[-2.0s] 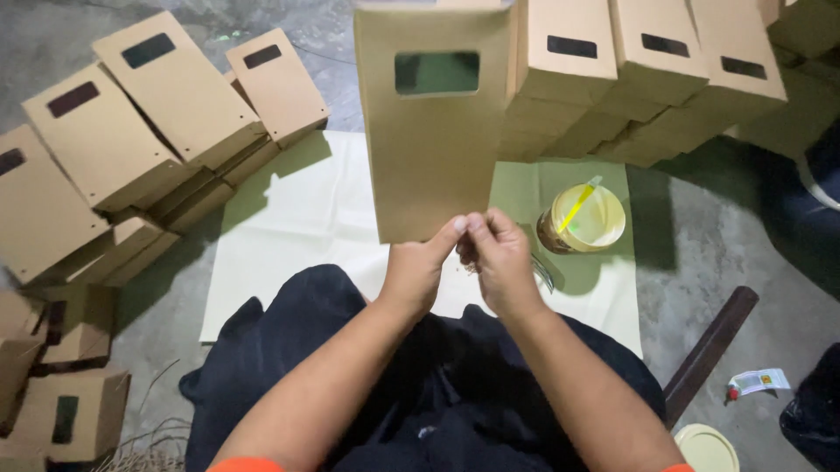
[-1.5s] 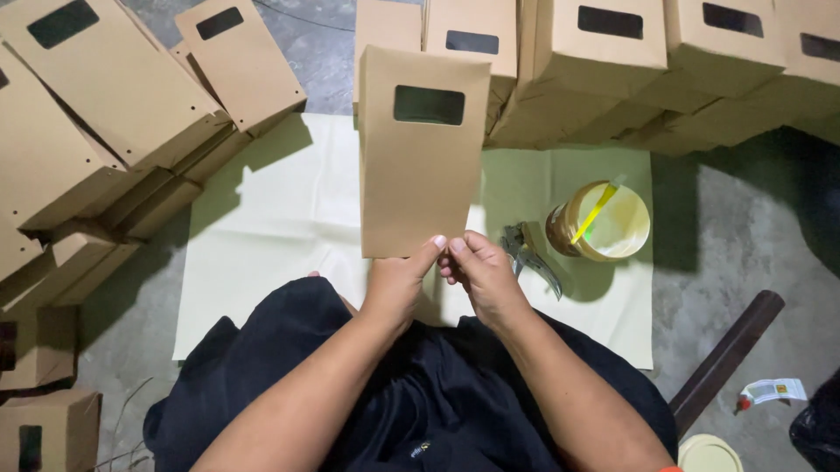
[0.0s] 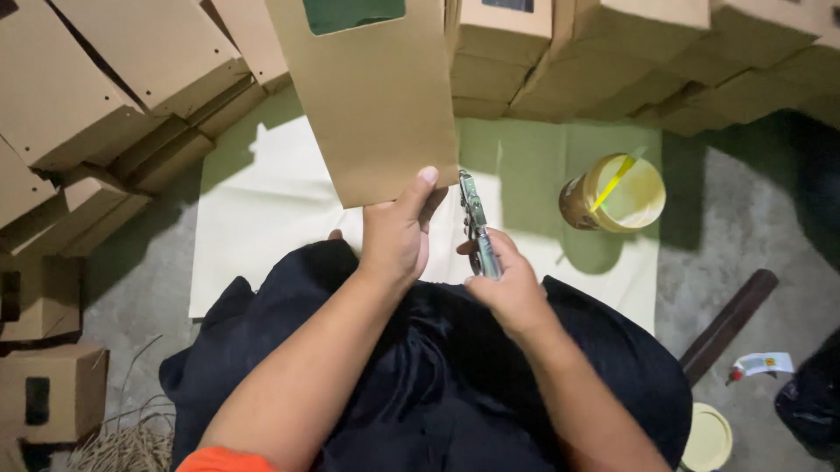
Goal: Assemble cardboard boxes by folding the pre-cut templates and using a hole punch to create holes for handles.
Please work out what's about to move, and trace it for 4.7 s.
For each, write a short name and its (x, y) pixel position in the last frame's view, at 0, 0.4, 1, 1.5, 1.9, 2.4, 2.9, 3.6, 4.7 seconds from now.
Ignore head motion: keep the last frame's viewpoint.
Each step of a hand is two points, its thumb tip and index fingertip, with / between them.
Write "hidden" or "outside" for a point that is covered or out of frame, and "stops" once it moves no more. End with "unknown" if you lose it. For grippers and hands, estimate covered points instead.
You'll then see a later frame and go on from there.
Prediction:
brown cardboard box with window: (373, 79) (405, 105) (404, 114) (407, 108) (398, 112) (419, 118) (446, 120) (471, 127) (398, 54)
metal hole punch pliers: (478, 226) (482, 238) (484, 243) (486, 249) (482, 249) (480, 247) (470, 249) (474, 250) (481, 248)
left hand: (437, 172)/(419, 157) (464, 188)/(443, 166) (476, 206)/(457, 183) (483, 212)/(459, 180) (474, 213)/(449, 184) (475, 213)/(453, 193) (490, 209)/(463, 197) (502, 207)/(474, 220) (445, 153)/(426, 139)
right hand: (469, 285)/(460, 252) (462, 283)/(457, 249) (465, 288)/(463, 257) (469, 287)/(475, 273) (465, 283)/(472, 272) (456, 275)/(476, 254) (442, 275)/(448, 249) (435, 272)/(441, 266) (463, 280)/(443, 251)

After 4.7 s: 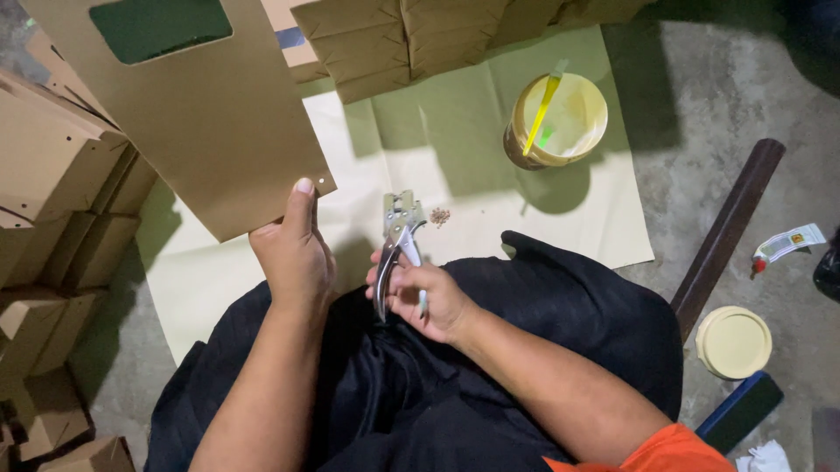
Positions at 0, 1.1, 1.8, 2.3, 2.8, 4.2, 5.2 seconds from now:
brown cardboard box with window: (199, 89) (300, 103) (344, 78) (347, 80) (270, 98) (329, 102) (362, 101)
metal hole punch pliers: (399, 246) (415, 160) hidden hidden (458, 167) (415, 232) (411, 233)
left hand: (307, 170)/(285, 161) (365, 196)/(350, 182) (338, 190)/(339, 176) (359, 196)/(355, 186) (303, 182)/(297, 170) (339, 187)/(333, 177) (365, 194)/(358, 183)
right hand: (397, 282)/(373, 257) (381, 194)/(381, 192) (399, 184)/(402, 193) (386, 198)/(391, 191) (449, 197)/(474, 180) (413, 281)/(403, 250) (414, 282)/(397, 255)

